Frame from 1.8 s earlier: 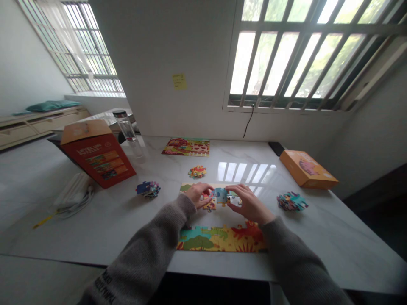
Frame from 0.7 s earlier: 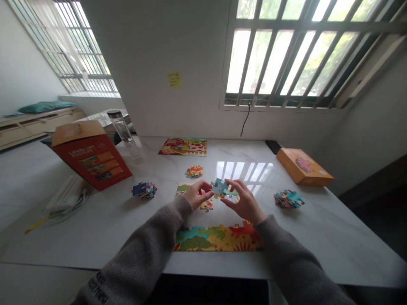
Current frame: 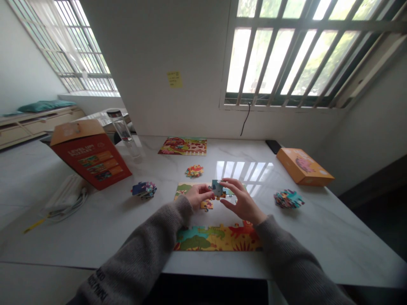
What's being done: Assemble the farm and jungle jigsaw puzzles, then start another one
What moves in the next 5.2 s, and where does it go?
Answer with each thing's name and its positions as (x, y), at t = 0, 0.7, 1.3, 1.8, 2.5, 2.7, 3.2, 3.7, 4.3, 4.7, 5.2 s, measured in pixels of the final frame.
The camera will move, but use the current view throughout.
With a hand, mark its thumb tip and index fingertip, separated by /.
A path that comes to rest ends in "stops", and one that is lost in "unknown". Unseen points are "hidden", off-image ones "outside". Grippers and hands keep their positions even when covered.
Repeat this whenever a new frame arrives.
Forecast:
light blue jigsaw piece: (218, 188) (229, 201) (232, 202) (234, 203) (235, 202) (235, 202) (231, 201) stops
red and yellow jigsaw piece: (195, 169) (195, 169) (195, 169) (195, 169) (195, 169) (195, 169) (197, 170) (197, 170) (210, 188) (220, 193) (220, 190)
left hand: (217, 195)/(210, 195) (213, 204)/(217, 199) (224, 206)/(226, 198) (230, 208)/(231, 202) (233, 207)/(232, 204) (233, 207)/(233, 203) (198, 175)/(198, 170) (198, 175)/(195, 171) (203, 197)/(203, 192) (212, 198)/(216, 193) (217, 200)/(215, 185)
right hand: (223, 198)/(219, 184) (238, 208)/(234, 198) (239, 207)/(235, 202) (240, 207)/(236, 200) (241, 204)/(236, 202) (240, 205)/(236, 201) (239, 204)/(235, 201) (239, 204)/(235, 201) (236, 193)/(232, 188) (221, 190)/(218, 179) (223, 187)/(230, 190)

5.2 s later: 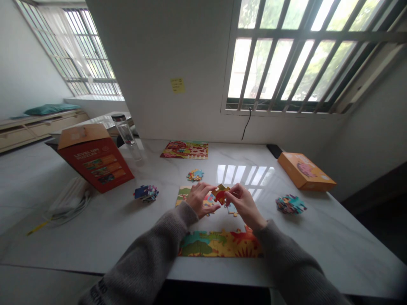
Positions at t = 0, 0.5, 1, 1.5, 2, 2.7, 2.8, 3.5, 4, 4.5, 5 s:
red and yellow jigsaw piece: (221, 195) (218, 195) (221, 203) (236, 224) (235, 226) (242, 229) (242, 229) (241, 229) (236, 226) stops
left hand: (218, 205)/(217, 189) (216, 204)/(218, 185) (220, 214)/(216, 203) (219, 213)/(222, 208) (218, 214)/(221, 211) (238, 237)/(241, 226) (238, 235)/(241, 227) (236, 230)/(239, 227) (207, 190)/(209, 185) (198, 179)/(196, 177) (201, 187)/(197, 181)
right hand: (225, 192)/(232, 194) (228, 192)/(227, 189) (229, 207)/(224, 201) (242, 229)/(238, 219) (244, 232)/(239, 223) (253, 228)/(247, 226) (252, 228)/(246, 228) (250, 230)/(243, 230) (250, 230)/(244, 230) (251, 229)/(245, 229) (250, 228)/(245, 224)

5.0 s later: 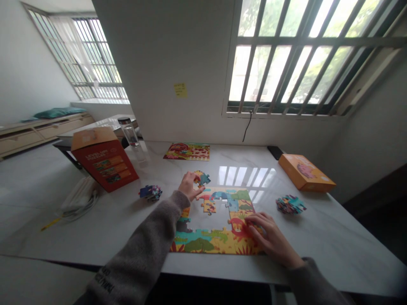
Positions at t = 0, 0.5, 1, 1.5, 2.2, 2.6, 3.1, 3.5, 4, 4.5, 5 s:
blue and yellow jigsaw piece: (203, 178) (215, 192) (219, 196) (217, 197) (217, 205) (217, 206) (218, 206) (218, 206) (219, 205) (219, 205) hidden
yellow jigsaw piece with red corner: hidden (196, 175) (196, 175) (196, 175) (196, 175) (196, 175) (196, 175) (196, 175) (198, 175) (207, 181) (222, 202)
left hand: (203, 187)/(199, 181) (215, 202)/(209, 193) (215, 205)/(218, 186) (217, 208)/(215, 190) (210, 203)/(213, 205) (211, 205)/(214, 207) (212, 206)/(215, 207) (210, 203)/(212, 203) (197, 179)/(194, 175) (202, 187)/(203, 182) (215, 207)/(218, 201)
right hand: (250, 227)/(246, 223) (224, 194)/(223, 180) (224, 194)/(221, 188) (223, 202)/(220, 195) (226, 212)/(222, 205) (226, 212)/(220, 206) (229, 206)/(226, 205) (228, 207)/(226, 205) (229, 206)/(225, 203) (229, 205)/(225, 198) (225, 198)/(222, 194)

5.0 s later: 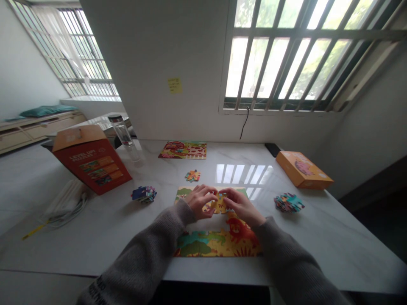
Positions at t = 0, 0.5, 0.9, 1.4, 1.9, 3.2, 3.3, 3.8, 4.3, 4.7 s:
yellow jigsaw piece with red corner: (219, 202) (220, 195) (221, 194) (220, 195) (223, 202) (219, 203) (219, 203) (215, 204) (214, 198) (220, 197)
left hand: (212, 207)/(215, 202) (216, 206)/(214, 190) (212, 200)/(218, 189) (212, 200)/(217, 187) (215, 209)/(217, 193) (200, 195)/(203, 188) (193, 192)/(198, 189) (189, 195)/(191, 196) (192, 195)/(192, 195) (205, 201)/(204, 201)
right hand: (222, 198)/(220, 194) (224, 195)/(229, 196) (223, 195)/(228, 197) (225, 194)/(221, 187) (225, 194)/(224, 182) (223, 208)/(218, 199) (222, 209)/(219, 201) (221, 211)/(216, 199) (221, 206)/(219, 192) (225, 207)/(225, 191)

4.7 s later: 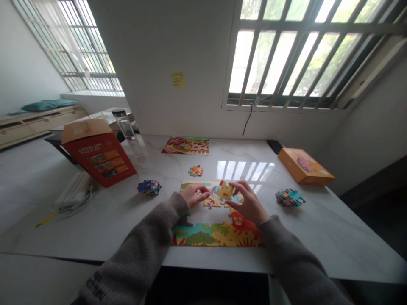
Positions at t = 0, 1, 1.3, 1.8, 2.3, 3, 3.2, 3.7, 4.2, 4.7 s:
yellow jigsaw piece with red corner: (225, 191) (220, 192) (221, 192) (223, 208) (222, 214) stops
left hand: (209, 194)/(208, 195) (219, 203)/(216, 184) (217, 203)/(218, 187) (220, 216)/(221, 200) (215, 211)/(217, 209) (217, 220)/(218, 209) (220, 219)/(223, 215) (215, 206)/(219, 207) (194, 175)/(197, 170) (196, 173)/(197, 168)
right hand: (228, 200)/(229, 185) (228, 192)/(227, 182) (227, 194)/(225, 184) (230, 218)/(226, 209) (231, 224)/(226, 218) (232, 220)/(227, 218) (232, 220)/(229, 222) (233, 221)/(230, 224) (236, 216)/(230, 214) (237, 217)/(231, 216)

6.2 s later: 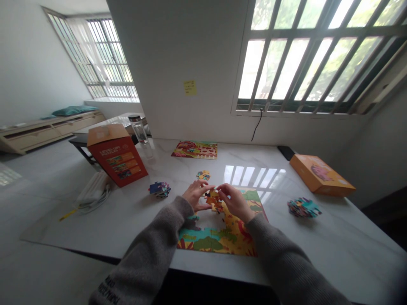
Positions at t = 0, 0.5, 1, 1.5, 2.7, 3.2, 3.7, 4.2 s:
orange patterned jigsaw piece: (214, 198) (207, 196) (202, 200) stops
left hand: (211, 208)/(214, 187) (208, 206)/(206, 189) (194, 195)/(198, 197) (198, 203)/(197, 201) (196, 201)/(197, 202) (198, 195)/(200, 195) (201, 179)/(202, 175) (205, 187)/(203, 181)
right hand: (219, 191)/(217, 192) (214, 203)/(211, 193) (211, 209)/(208, 200) (209, 210)/(207, 204) (211, 209)/(202, 209) (211, 214)/(199, 210) (211, 217)/(200, 210) (221, 194)/(216, 194)

